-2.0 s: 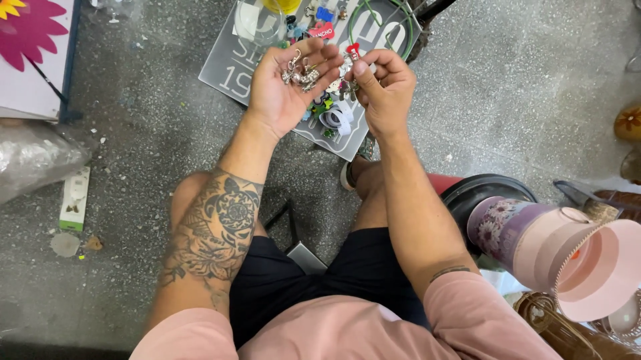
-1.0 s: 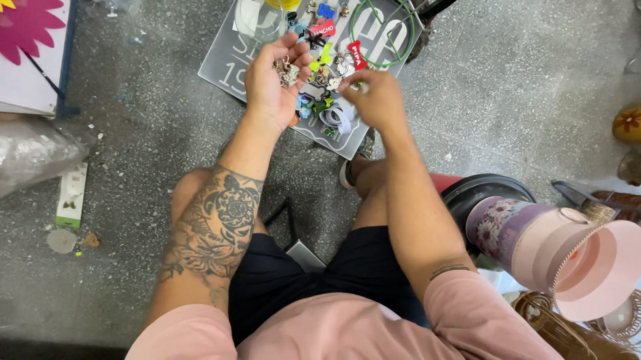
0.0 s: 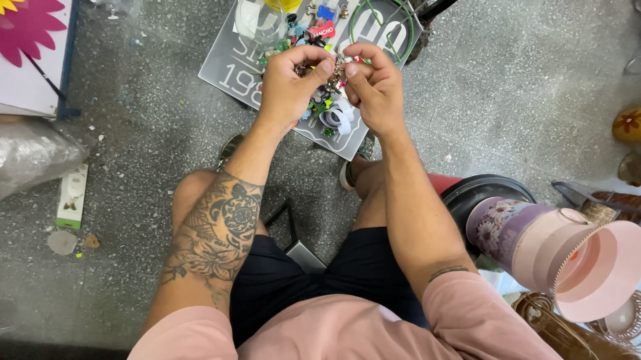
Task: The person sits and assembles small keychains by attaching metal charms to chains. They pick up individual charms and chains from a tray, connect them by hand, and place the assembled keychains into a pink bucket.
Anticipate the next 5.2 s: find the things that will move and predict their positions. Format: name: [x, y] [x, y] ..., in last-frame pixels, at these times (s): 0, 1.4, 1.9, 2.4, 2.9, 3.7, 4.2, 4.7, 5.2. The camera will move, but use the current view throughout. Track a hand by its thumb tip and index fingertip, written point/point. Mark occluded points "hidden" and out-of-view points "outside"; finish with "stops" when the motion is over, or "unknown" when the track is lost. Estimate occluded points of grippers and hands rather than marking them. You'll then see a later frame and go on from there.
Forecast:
bunch of silver metal keychains: [303, 69] [301, 68] [323, 69] [328, 70] [322, 70] [318, 72] [319, 68] [305, 63] [308, 68]
left hand: [336, 64]/[334, 58] [330, 62]/[330, 53] [327, 56]/[328, 53] [333, 64]/[335, 55] [320, 58]/[322, 59] [326, 50]/[328, 56] [328, 52]/[329, 53] [332, 51]/[330, 50] [334, 53]/[332, 55]
right hand: [347, 66]/[344, 55] [344, 77]/[336, 68] [335, 81]/[340, 66] [338, 74]/[344, 62] [347, 72]/[354, 62] [331, 82]/[332, 68] [335, 76]/[331, 64] [327, 81]/[331, 63] [336, 68]/[343, 53]

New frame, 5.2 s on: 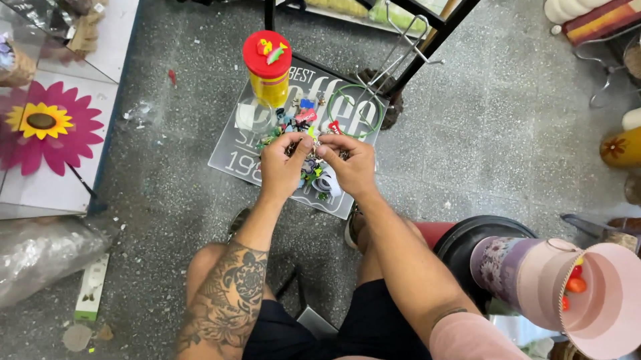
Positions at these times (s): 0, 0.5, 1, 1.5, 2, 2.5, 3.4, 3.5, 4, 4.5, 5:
bunch of silver metal keychains: [293, 150] [293, 149] [292, 148] [292, 147] [297, 150] [300, 160] [301, 345] outside outside outside outside
left hand: [312, 136]/[311, 138] [310, 136]/[311, 140] [307, 136]/[309, 138] [307, 136]/[310, 138] [319, 139]/[320, 141] [297, 134]/[301, 148] [285, 311]/[306, 307] [303, 327]/[318, 325] outside [321, 351]/[330, 358] outside
right hand: [315, 147]/[320, 135] [312, 152]/[318, 138] [317, 150]/[322, 137] [312, 153]/[315, 142] [326, 142]/[329, 140] [332, 144]/[324, 136] [377, 329]/[329, 301] [381, 340]/[336, 303] [392, 346]/[334, 311] [357, 323]/[336, 329] [362, 348]/[354, 340]

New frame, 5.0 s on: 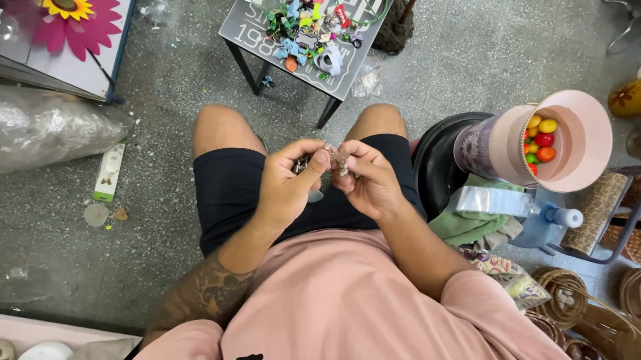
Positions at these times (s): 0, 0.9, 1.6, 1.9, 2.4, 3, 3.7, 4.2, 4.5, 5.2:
bunch of silver metal keychains: [301, 164] [303, 167] [310, 173] [312, 176] [321, 176] [329, 179] [325, 177] [325, 180] [327, 195] [322, 189]
left hand: [325, 152]/[329, 152] [334, 157]/[332, 154] [313, 150]/[325, 141] [310, 157]/[327, 141] [310, 147]/[341, 143] [321, 150]/[340, 149] [321, 151]/[347, 137] [319, 151]/[348, 145] [336, 168]/[350, 160] [349, 193]/[352, 177]
right hand: [346, 158]/[340, 155] [341, 155]/[332, 156] [335, 159]/[334, 162] [340, 156]/[343, 162] [333, 163]/[343, 156] [334, 181]/[322, 159] [333, 180]/[334, 162] [340, 175]/[335, 180] [346, 177]/[340, 179] [352, 177]/[355, 173]

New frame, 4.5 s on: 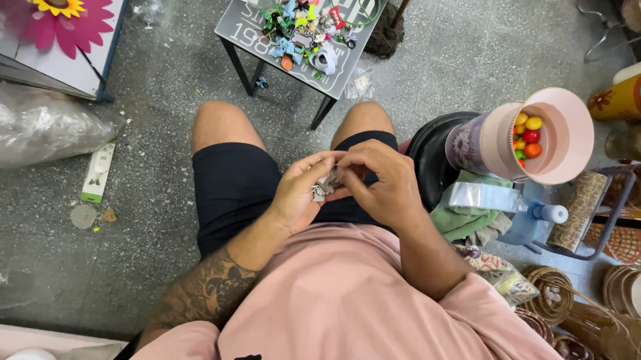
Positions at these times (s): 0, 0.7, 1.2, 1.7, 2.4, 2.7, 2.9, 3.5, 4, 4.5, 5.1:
bunch of silver metal keychains: [324, 186] [318, 181] [311, 143] [329, 54] [329, 63] [329, 65] [330, 65] [319, 44] [316, 30] stops
small silver charm keychain: hidden [344, 176] [339, 130] [355, 53] hidden hidden hidden hidden hidden hidden hidden
left hand: [332, 159]/[346, 152] [346, 184]/[348, 169] [332, 133]/[335, 129] [353, 44]/[358, 35] [349, 59]/[355, 56] [349, 62]/[355, 59] [349, 62]/[356, 60] [299, 14]/[330, 20] [286, 1]/[328, 4] outside/[334, 4] [272, 1]/[330, 0]
right hand: [344, 165]/[338, 167] [349, 166]/[353, 161] [345, 126]/[341, 119] [357, 61]/[355, 58] unknown

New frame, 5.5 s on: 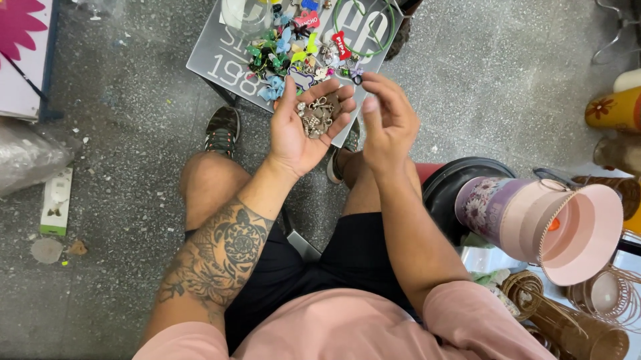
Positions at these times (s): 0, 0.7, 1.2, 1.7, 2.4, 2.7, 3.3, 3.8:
bunch of silver metal keychains: [316, 117] [278, 56] [271, 50] [270, 48] [312, 72] [302, 53] [271, 55] [274, 53]
silver keychain with round charm: hidden [334, 57] [332, 53] [327, 46] [327, 47] [328, 50] stops
left hand: [292, 79]/[337, 86] [275, 26]/[291, 22] [260, 18]/[288, 8] [264, 15]/[288, 9] [316, 31]/[334, 47] [303, 29]/[315, 33] [274, 22]/[275, 15] [273, 21]/[280, 16]
right hand: [369, 95]/[364, 86] [354, 62]/[352, 59] [343, 66]/[340, 68] [342, 40]/[337, 40] [329, 48]/[334, 37] [360, 20]/[356, 12] [360, 76]/[357, 66] [352, 66]/[356, 56]

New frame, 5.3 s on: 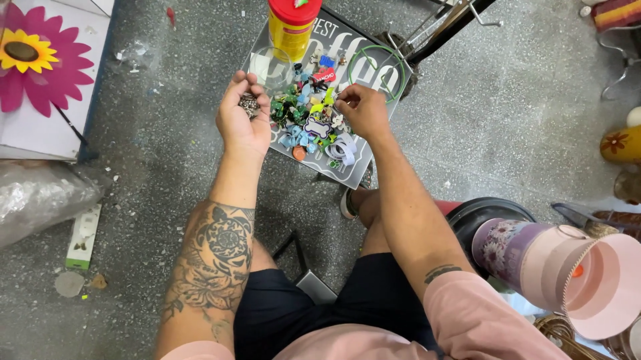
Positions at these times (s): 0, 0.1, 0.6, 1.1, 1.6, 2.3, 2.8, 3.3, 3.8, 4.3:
bunch of silver metal keychains: [248, 104] [248, 106] [263, 112] [280, 113] [290, 155] [250, 136] [243, 137] [223, 133] [238, 133] [270, 135]
left hand: [244, 80]/[242, 74] [245, 81]/[243, 74] [263, 89]/[269, 86] [282, 91]/[286, 91] [293, 130]/[295, 123] [241, 106]/[249, 113] [237, 108]/[246, 115] [208, 106]/[218, 107] [220, 105]/[233, 106] [251, 103]/[276, 105]
right hand: [337, 106]/[340, 101] [336, 106]/[339, 101] [270, 231]/[326, 238] [320, 270]/[304, 273] [308, 276]/[324, 279] [340, 105]/[336, 108] [340, 61]/[333, 65] [318, 61]/[317, 52] [323, 125]/[324, 118] [299, 145]/[306, 136]

